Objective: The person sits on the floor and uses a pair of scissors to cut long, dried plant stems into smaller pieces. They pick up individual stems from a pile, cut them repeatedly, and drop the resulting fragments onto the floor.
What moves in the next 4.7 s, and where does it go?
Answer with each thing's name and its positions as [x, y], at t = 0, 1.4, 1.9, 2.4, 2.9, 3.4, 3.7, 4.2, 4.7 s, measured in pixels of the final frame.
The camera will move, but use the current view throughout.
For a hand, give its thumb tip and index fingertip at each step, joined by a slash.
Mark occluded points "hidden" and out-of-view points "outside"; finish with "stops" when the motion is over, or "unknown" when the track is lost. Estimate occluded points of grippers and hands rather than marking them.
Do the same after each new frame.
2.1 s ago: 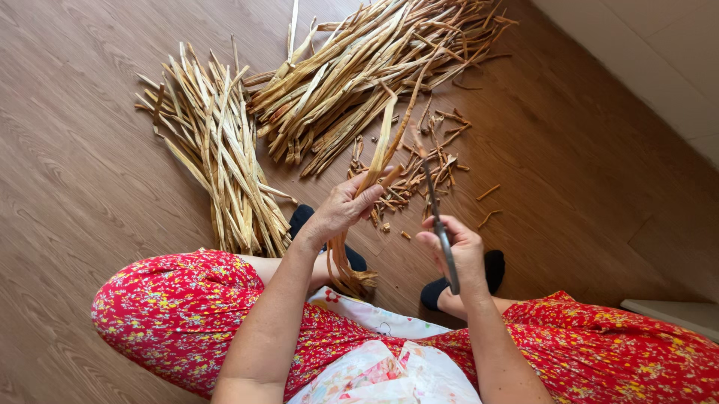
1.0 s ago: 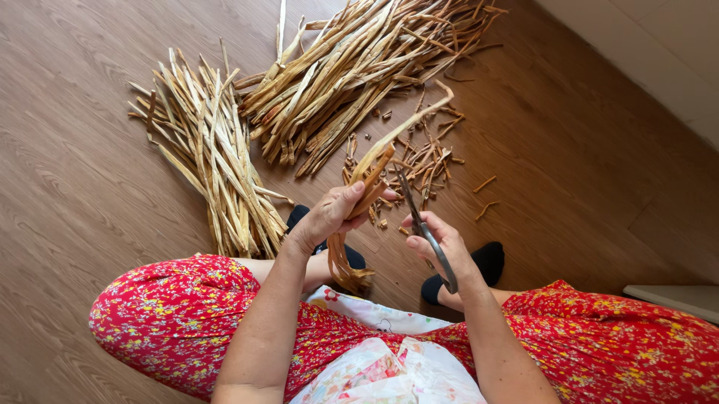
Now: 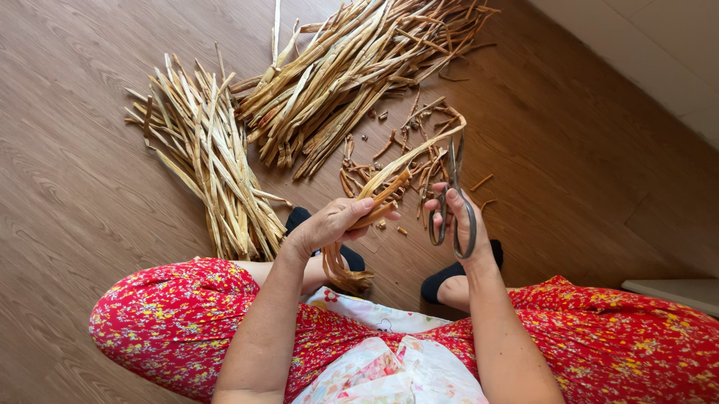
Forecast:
metal scissors with gray handles: [453, 189] [473, 191] [461, 191] [453, 194] [432, 191] [435, 194] [438, 197] [434, 188] [426, 190]
bunch of dried plant stems: [354, 213] [421, 197] [186, 133] hidden hidden hidden hidden hidden hidden
bunch of dried plant stems: hidden hidden hidden hidden [371, 99] [390, 101] [344, 65] [387, 147] [384, 155]
left hand: [370, 199]/[394, 217] [404, 229]/[408, 218] [202, 154]/[176, 144] [265, 139]/[251, 115] [326, 163]/[325, 134] [349, 160]/[349, 151] [328, 118]/[327, 110] [396, 194]/[402, 199] [399, 199]/[401, 196]
right hand: [453, 191]/[437, 188] [457, 181]/[458, 175] [446, 189]/[448, 184] [440, 193]/[442, 188] [418, 199]/[420, 194] [420, 197]/[422, 191] [424, 198]/[426, 192] [413, 194]/[422, 186] [411, 200]/[418, 188]

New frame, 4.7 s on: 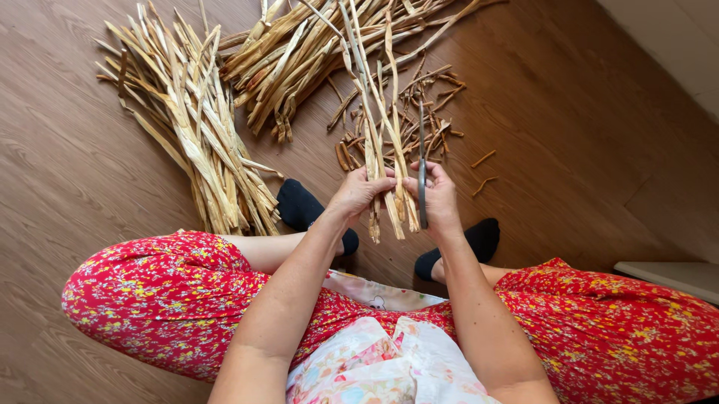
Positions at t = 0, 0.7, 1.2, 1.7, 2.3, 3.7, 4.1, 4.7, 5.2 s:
metal scissors with gray handles: [422, 168] [425, 167] [410, 173] [423, 169] [424, 169] [457, 165] [434, 181] stops
bunch of dried plant stems: [380, 129] [391, 128] [388, 128] [397, 130] [396, 130] [367, 160] [353, 161] [347, 160] [349, 167]
left hand: [394, 177]/[396, 173] [405, 188]/[404, 171] [393, 166]/[395, 161] [397, 176]/[403, 170] [390, 159]/[402, 176] [383, 164]/[384, 159] [370, 153]/[370, 157] [370, 154]/[374, 146] [377, 172]/[382, 158]
right hand: [407, 179]/[415, 165] [410, 175]/[419, 163] [392, 185]/[403, 168] [403, 179]/[414, 166] [397, 186]/[405, 168] [443, 168]/[436, 160] [415, 197]/[422, 165] [411, 200]/[428, 163] [410, 197]/[422, 179]

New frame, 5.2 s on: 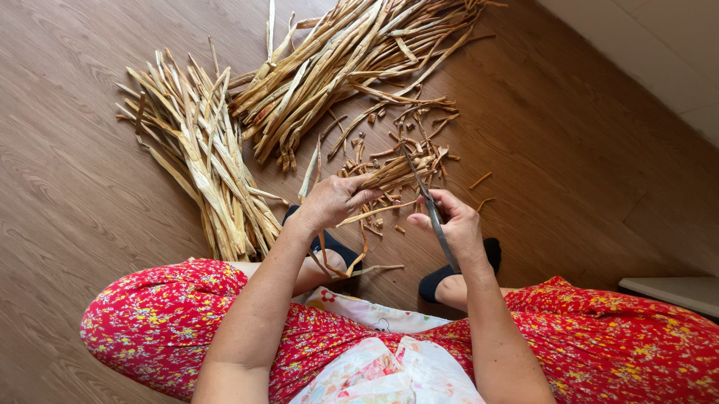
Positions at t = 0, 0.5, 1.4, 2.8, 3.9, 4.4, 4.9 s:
metal scissors with gray handles: [430, 204] [449, 205] [456, 195] [430, 210] [435, 194] [448, 187] [445, 190]
bunch of dried plant stems: [351, 191] [348, 179] [346, 183] [285, 149] [314, 186] [316, 187] [317, 199]
left hand: [377, 194]/[382, 181] [365, 174]/[368, 181] [366, 181]/[362, 193] [269, 121]/[280, 113] [336, 188]/[338, 176] [334, 192]/[336, 181] [342, 203]/[350, 186]
right hand: [410, 218]/[421, 200] [426, 202]/[436, 184] [434, 195]/[439, 191] [415, 207]/[416, 193] [418, 205]/[424, 176] [429, 198]/[431, 185] [427, 200]/[430, 185]

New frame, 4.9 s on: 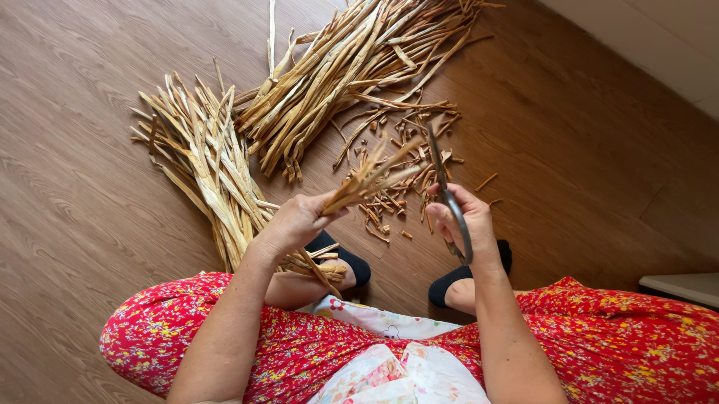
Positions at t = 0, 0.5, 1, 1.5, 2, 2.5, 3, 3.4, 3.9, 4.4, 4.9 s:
metal scissors with gray handles: [447, 196] [401, 220] [419, 205] [413, 211] [447, 195] [449, 198] [501, 187] [483, 187] [477, 186] [471, 187] [451, 185]
bunch of dried plant stems: [320, 211] [298, 187] [309, 202] [318, 220] [327, 213] [408, 227] [226, 142] [213, 172] [219, 173] [228, 175] hidden
left hand: [345, 214]/[352, 196] [322, 183]/[335, 169] [334, 199]/[336, 202] [332, 221]/[338, 234] [344, 207]/[353, 221] [406, 253]/[413, 240] [236, 126]/[238, 115] [241, 204]/[201, 191] [242, 202]/[199, 189] [239, 207]/[203, 179] [301, 154]/[277, 130]
right hand: [429, 207]/[432, 192] [393, 223]/[385, 216] [407, 212]/[404, 204] [407, 215]/[395, 207] [440, 195]/[431, 192] [423, 208]/[417, 214] [507, 182]/[491, 170] [482, 176]/[472, 172] [474, 175]/[464, 173] [464, 180]/[458, 175] [440, 182]/[437, 179]

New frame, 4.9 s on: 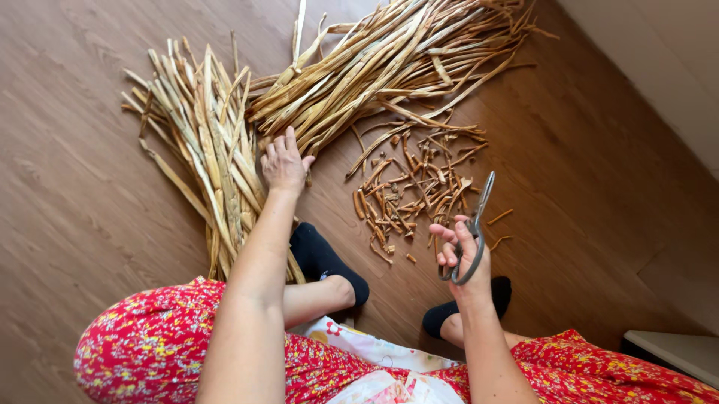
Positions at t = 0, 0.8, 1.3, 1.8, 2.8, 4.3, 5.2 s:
metal scissors with gray handles: [472, 229] [462, 235] [442, 260] [432, 286] [464, 253] [485, 252] [446, 264]
bunch of dried plant stems: hidden [332, 99] [377, 186] [404, 285] [410, 265] [416, 276] [341, 240]
left hand: [311, 159]/[290, 130] [316, 128]/[314, 126] [383, 234]/[385, 236] [391, 282]/[400, 275] [421, 267]/[429, 255] [424, 283]/[429, 288] [362, 221]/[364, 213]
right hand: [462, 224]/[458, 219] [453, 231]/[449, 226] [411, 274]/[435, 236] [403, 289]/[414, 247] [436, 255]/[448, 229] [453, 256]/[447, 243] [423, 286]/[431, 248]

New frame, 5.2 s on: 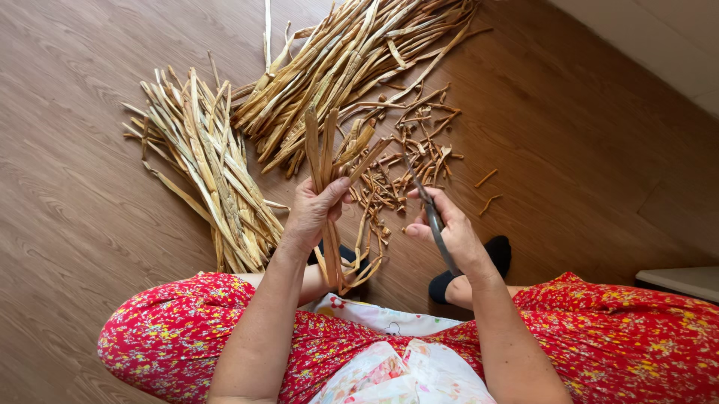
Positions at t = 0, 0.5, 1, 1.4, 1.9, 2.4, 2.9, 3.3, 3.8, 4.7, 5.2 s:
metal scissors with gray handles: [428, 209] [424, 212] [439, 196] [445, 191] [504, 196] [438, 215] [430, 219] [437, 208] [415, 211] [412, 208] [458, 198]
bunch of dried plant stems: [328, 202] [329, 206] [333, 204] [391, 230] [405, 210] [285, 161] [284, 173] [284, 174] [342, 192] [351, 199] [344, 193]
left hand: [343, 181]/[346, 175] [354, 190]/[354, 189] [355, 185]/[360, 185] [411, 237]/[415, 216] [407, 212]/[424, 202] [264, 134]/[277, 123] [239, 136]/[263, 126] [299, 156]/[315, 157] [362, 191]/[372, 192] [373, 199]/[368, 201] [362, 196]/[369, 190]
right hand: [409, 231]/[413, 198] [403, 228]/[408, 201] [416, 207]/[421, 196] [413, 212]/[426, 174] [462, 200]/[483, 167] [420, 209]/[425, 198] [412, 219]/[417, 217] [416, 206]/[426, 185] [401, 226]/[402, 200] [397, 233]/[410, 202] [438, 199]/[444, 186]

